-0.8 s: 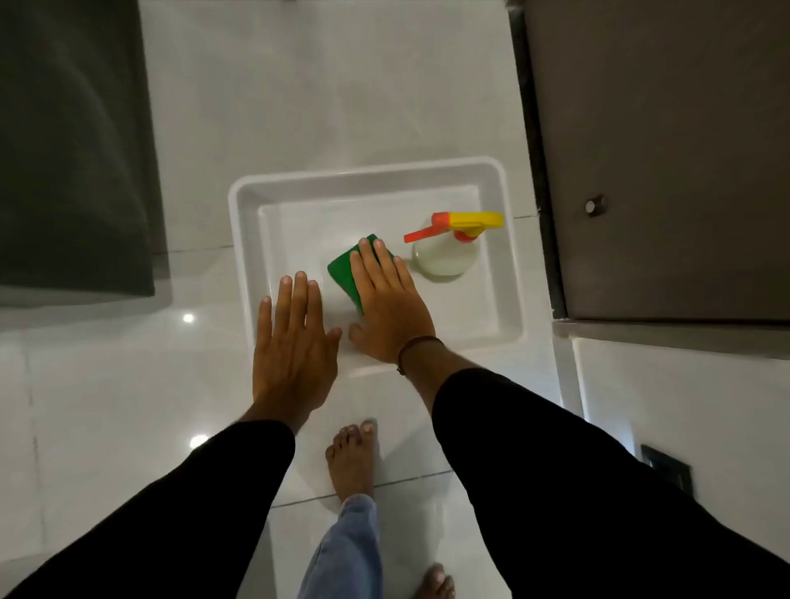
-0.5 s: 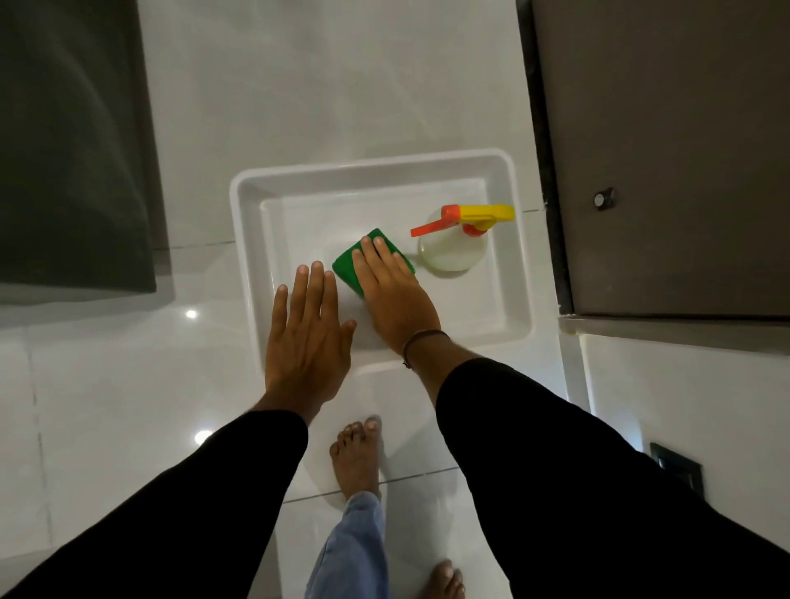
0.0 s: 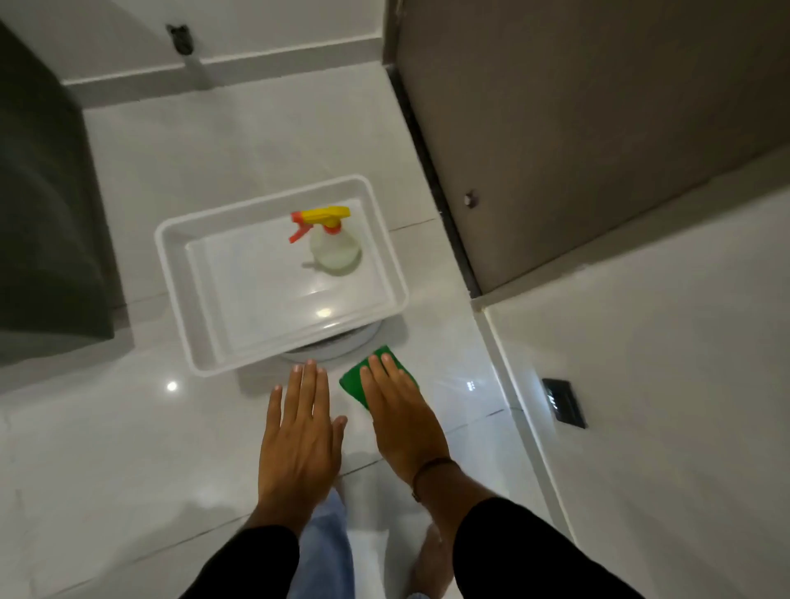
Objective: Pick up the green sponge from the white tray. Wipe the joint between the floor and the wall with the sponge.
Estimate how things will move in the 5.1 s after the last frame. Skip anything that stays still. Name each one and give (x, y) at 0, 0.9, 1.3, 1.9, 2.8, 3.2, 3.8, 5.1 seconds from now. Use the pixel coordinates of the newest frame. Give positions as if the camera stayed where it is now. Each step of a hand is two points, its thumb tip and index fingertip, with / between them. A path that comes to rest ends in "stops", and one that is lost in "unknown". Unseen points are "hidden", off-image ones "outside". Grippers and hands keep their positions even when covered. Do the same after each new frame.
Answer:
green sponge: (378, 380) (472, 369) (474, 368) (477, 358) (502, 421) (517, 462) (506, 430) (479, 357)
left hand: (340, 409)/(313, 378) (440, 394)/(428, 367) (435, 388)/(423, 361) stops
right hand: (373, 415)/(370, 368) (480, 385)/(472, 360) (457, 382)/(468, 357) (476, 369)/(477, 346) (495, 429)/(502, 408) (509, 475)/(517, 449) (506, 444)/(507, 420) (479, 368)/(476, 344)

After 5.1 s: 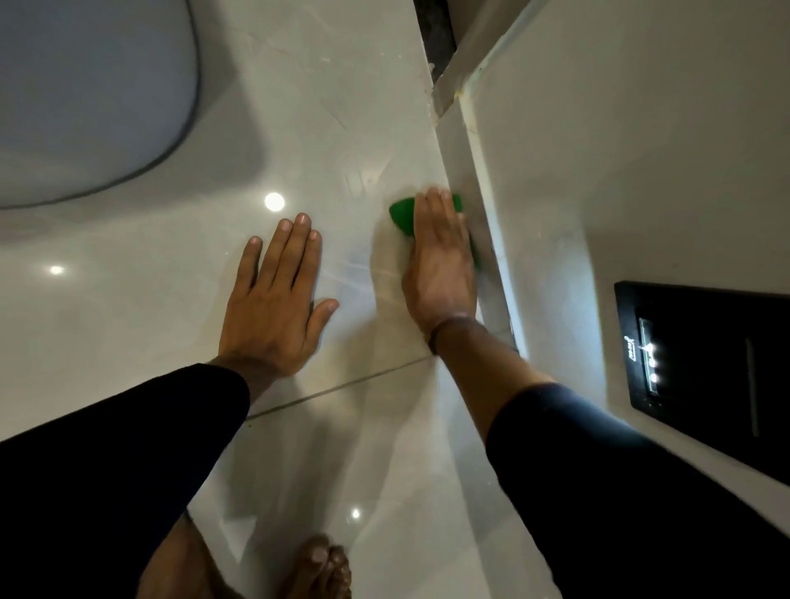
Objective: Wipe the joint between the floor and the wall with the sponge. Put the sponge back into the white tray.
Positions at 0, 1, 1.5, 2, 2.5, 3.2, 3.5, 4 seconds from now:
green sponge: (434, 226) (450, 306) (443, 272) (439, 254) (473, 412) hidden hidden hidden
left hand: (326, 292)/(304, 230) (324, 290)/(301, 229) (323, 291)/(302, 229) (325, 292)/(304, 233) (286, 328)/(256, 259) unknown
right hand: (432, 251)/(432, 196) (457, 328)/(449, 267) (448, 304)/(440, 243) (448, 297)/(441, 238) (491, 446)/(488, 394) unknown

